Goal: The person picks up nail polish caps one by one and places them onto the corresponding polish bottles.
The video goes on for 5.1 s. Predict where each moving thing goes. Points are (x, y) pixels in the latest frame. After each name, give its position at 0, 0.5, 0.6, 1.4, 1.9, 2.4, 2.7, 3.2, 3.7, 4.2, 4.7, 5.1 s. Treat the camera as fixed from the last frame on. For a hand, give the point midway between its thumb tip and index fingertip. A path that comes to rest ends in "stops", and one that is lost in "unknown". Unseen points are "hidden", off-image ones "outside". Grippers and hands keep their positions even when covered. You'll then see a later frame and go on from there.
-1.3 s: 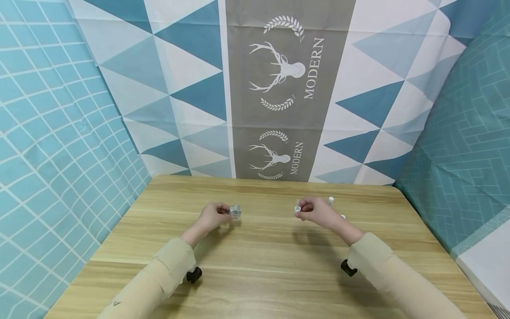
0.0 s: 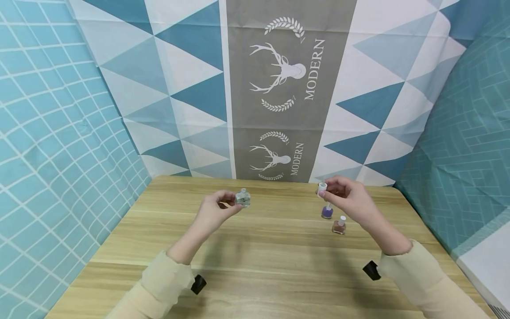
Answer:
clear glass nail polish bottle: (243, 198) (254, 200) (257, 201) (280, 212) (286, 222) (288, 228) (289, 229) (290, 230) (289, 230) (290, 231) stops
white nail polish cap with brush: (322, 188) (321, 185) (320, 186) (316, 192) (315, 200) (312, 208) (311, 210) (308, 214) (307, 216) (305, 219) (301, 220) (299, 220)
left hand: (235, 204) (246, 206) (249, 207) (274, 218) (280, 228) (282, 233) (282, 234) (283, 235) (282, 234) (283, 236) stops
right hand: (319, 192) (317, 189) (316, 189) (316, 197) (313, 202) (309, 209) (308, 212) (304, 217) (301, 219) (299, 222) (295, 223) (292, 223)

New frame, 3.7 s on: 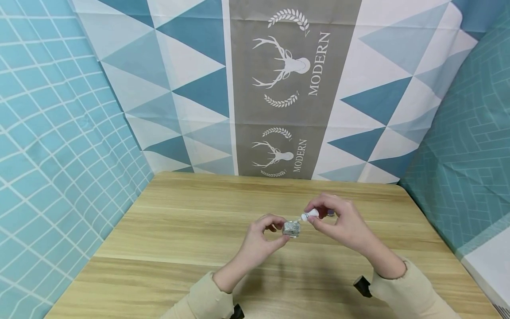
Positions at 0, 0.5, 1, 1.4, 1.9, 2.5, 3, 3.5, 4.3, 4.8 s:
white nail polish cap with brush: (310, 214) (308, 217) (304, 218) (302, 218) stops
right hand: (304, 217) (302, 220) (298, 221) (294, 221) (293, 221) (291, 218) (293, 216) (294, 218) (292, 213) (295, 217)

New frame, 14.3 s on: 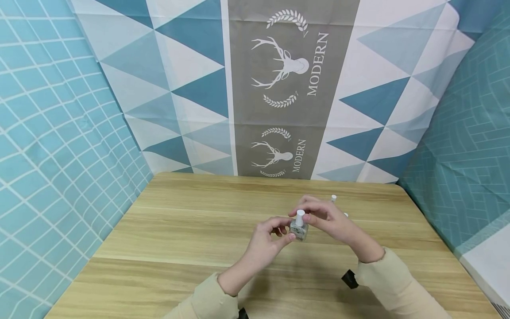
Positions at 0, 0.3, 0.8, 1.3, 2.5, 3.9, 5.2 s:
clear glass nail polish bottle: (299, 229) (299, 230) (299, 230) (298, 229) (295, 225) (314, 222) hidden
white nail polish cap with brush: (300, 216) (300, 216) (301, 214) (299, 214) (297, 211) (317, 211) hidden
left hand: (291, 232) (292, 231) (293, 232) (293, 234) (291, 230) (260, 232) unknown

